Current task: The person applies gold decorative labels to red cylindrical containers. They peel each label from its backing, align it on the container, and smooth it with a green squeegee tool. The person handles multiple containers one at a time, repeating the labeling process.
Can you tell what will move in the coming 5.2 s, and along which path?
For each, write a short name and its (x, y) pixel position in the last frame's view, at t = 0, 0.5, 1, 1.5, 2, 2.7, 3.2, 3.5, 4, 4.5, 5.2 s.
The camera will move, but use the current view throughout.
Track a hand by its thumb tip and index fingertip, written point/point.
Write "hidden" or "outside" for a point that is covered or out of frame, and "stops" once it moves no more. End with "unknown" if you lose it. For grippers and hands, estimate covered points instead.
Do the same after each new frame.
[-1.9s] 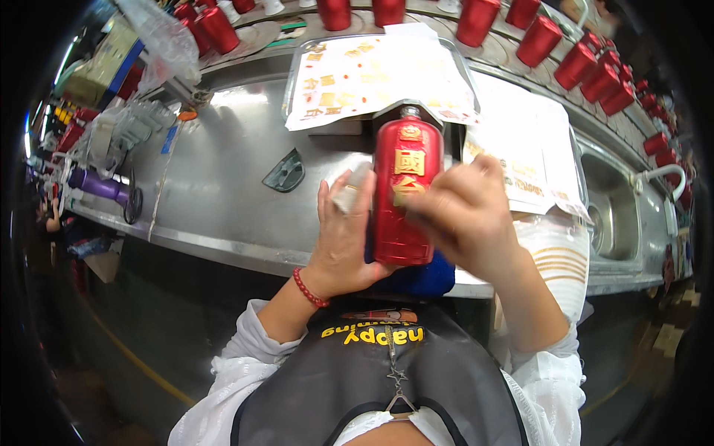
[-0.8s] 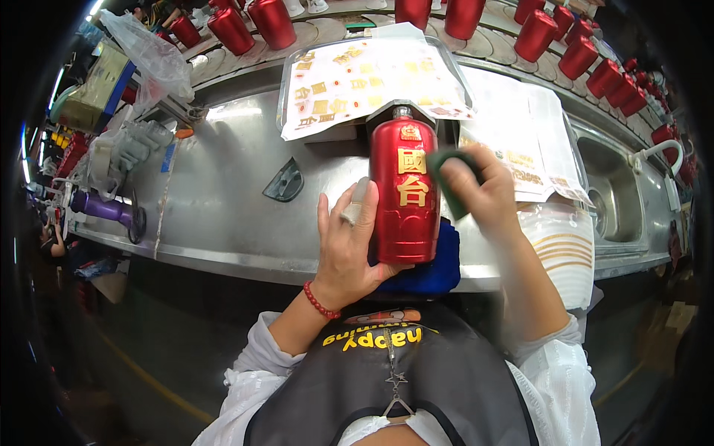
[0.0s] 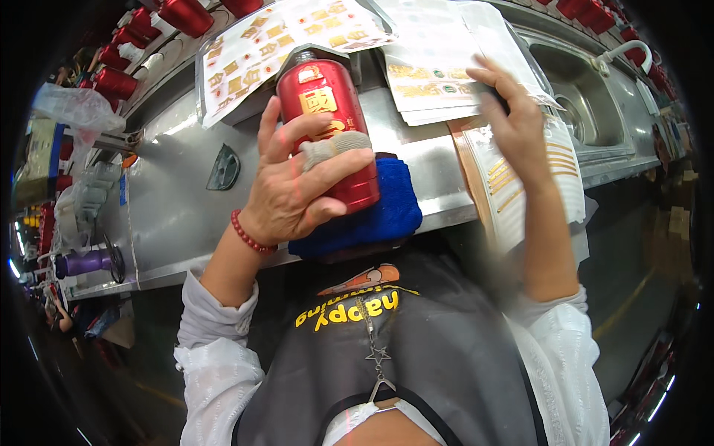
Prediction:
green squeegee: (495, 103) hidden hidden hidden hidden hidden hidden hidden hidden hidden (430, 154)
gold label strip with green emblem: hidden (433, 43) (434, 36) (446, 8) (333, 148) (334, 177) (334, 177) (334, 177) (347, 173) (350, 173) (354, 170)
white paper sheet with gold print: (508, 50) (508, 50) (508, 50) (508, 50) (508, 55) (509, 59) (529, 68) (518, 63) stops
left hand: (352, 214)/(367, 153) (335, 223)/(345, 176) (340, 219)/(347, 179) (325, 185)/(325, 138) (311, 164)/(310, 169) (262, 162)/(276, 163) (277, 168)/(298, 173) (277, 170)/(293, 154) (331, 190)/(293, 139) (329, 186)/(291, 134) (333, 220)/(303, 174)
right hand: (471, 92)/(463, 72) (447, 29)/(447, 18) (444, 19)/(453, 9) outside (449, 98)/(460, 91) (546, 98)/(549, 110) (565, 98)/(566, 101) (571, 90)/(575, 92) (381, 168)/(376, 139) (383, 166)/(384, 160) (425, 151)/(402, 129)

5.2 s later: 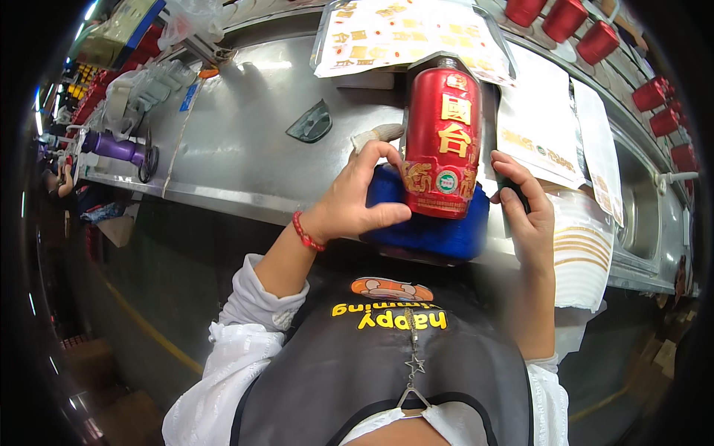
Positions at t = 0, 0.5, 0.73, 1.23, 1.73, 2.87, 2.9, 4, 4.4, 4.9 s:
gold label strip with green emblem: (445, 181) (475, 181) (514, 175) (585, 165) (562, 92) (441, 182) stops
left hand: (407, 216)/(396, 163) (452, 183)/(455, 173) (515, 202)/(518, 194) (604, 96)/(594, 97) (519, 33)/(512, 38) (420, 176)/(408, 178) (419, 177)/(408, 177) (416, 166)/(405, 170) stops
right hand: (506, 192)/(497, 164) (468, 199)/(458, 144) (490, 220)/(485, 172) (565, 203)/(558, 199) (582, 104)/(587, 110) (493, 184)/(504, 197) (492, 183)/(503, 197) (484, 180)/(494, 196) stops

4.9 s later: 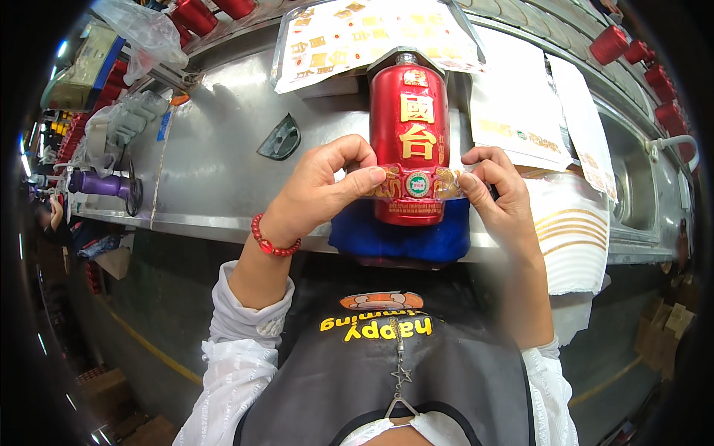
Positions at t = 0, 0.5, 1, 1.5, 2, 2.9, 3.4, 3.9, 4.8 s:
left hand: (381, 174)/(371, 177) (408, 180)/(371, 129) (404, 199)/(368, 129) (397, 199)/(367, 130) (398, 206)/(365, 128) (414, 225)/(386, 134) (420, 174)/(380, 111) (394, 165)/(372, 115) (378, 171)/(381, 142)
right hand: (457, 179)/(472, 190) (472, 174)/(475, 169) (446, 236)/(432, 206) (448, 235)/(433, 204) (449, 233)/(440, 208) (446, 229)/(441, 185) (448, 226)/(439, 187) (449, 227)/(438, 185) (457, 225)/(444, 186)

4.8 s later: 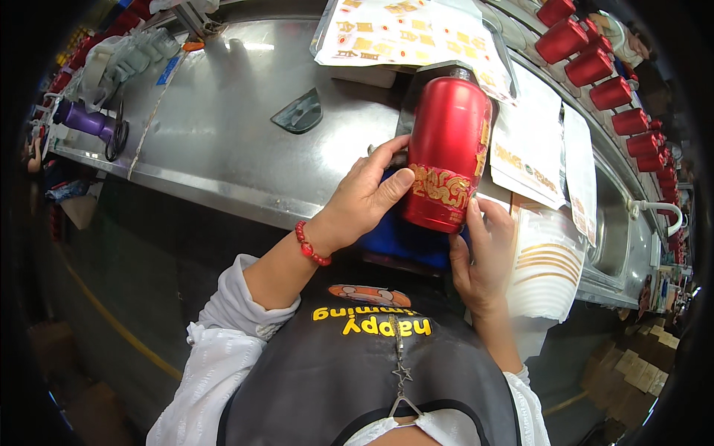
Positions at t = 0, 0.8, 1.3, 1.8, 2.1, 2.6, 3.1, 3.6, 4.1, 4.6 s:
red bottle with gold characters: (448, 151) (448, 147) (442, 150) (439, 148) (436, 148) (436, 147) (434, 148) (439, 149) (437, 147) (441, 132)
gold label strip with green emblem: (448, 188) (432, 181) (443, 190) (417, 184) (415, 180) (421, 182) (418, 182) (433, 185) (425, 181) hidden
left hand: (409, 170)/(406, 142) (447, 248)/(453, 186) (428, 227)/(435, 148) (422, 231)/(406, 138) (417, 230)/(398, 138) (427, 232)/(402, 134) (421, 230)/(395, 137) (422, 226)/(442, 173) (426, 228)/(418, 142) (426, 224)/(476, 207)
right hand: (461, 237)/(464, 199) (459, 237)/(464, 201) (446, 239)/(460, 198) (442, 234)/(463, 192) (466, 222)/(481, 187) (479, 199)/(477, 206) (472, 196)/(475, 187) (439, 235)/(461, 191) (475, 179)/(478, 170) (476, 190)/(473, 184)

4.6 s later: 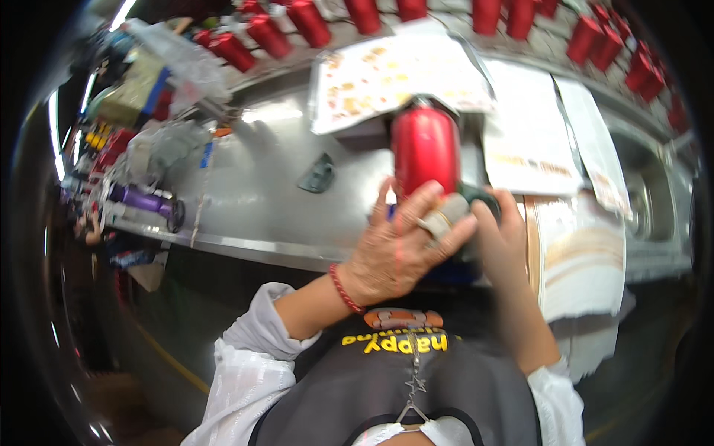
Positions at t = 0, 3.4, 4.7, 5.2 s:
red bottle with gold characters: (426, 162) (431, 181) stops
left hand: (435, 246)/(471, 219) (363, 288)/(359, 286) unknown
right hand: (476, 204)/(475, 199) (479, 238)/(478, 207) unknown

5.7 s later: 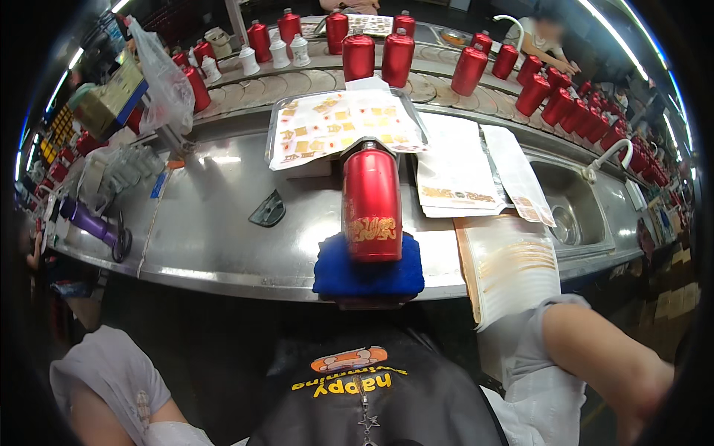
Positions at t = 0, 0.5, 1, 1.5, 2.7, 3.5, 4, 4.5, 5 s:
green squeegee: hidden hidden hidden hidden (398, 243) (421, 238) (417, 248) (416, 244) (381, 241)
gold label strip with green emblem: (371, 230) (371, 230) (371, 230) (371, 230) (373, 226) (379, 219) (381, 214) (381, 223) (372, 221)
left hand: outside outside/(147, 382) outside/(148, 402) outside/(66, 393) (381, 268)/(339, 189) (364, 240)/(340, 192) (366, 261)/(348, 198) (375, 266)/(384, 219) (369, 264)/(338, 197)
right hand: (591, 413)/(623, 394) (441, 243)/(434, 214) (400, 259)/(398, 221) (431, 238)/(436, 210) (396, 247)/(386, 224) (413, 234)/(416, 226) (416, 232)/(420, 233) (416, 230)/(422, 227) (395, 258)/(382, 234)

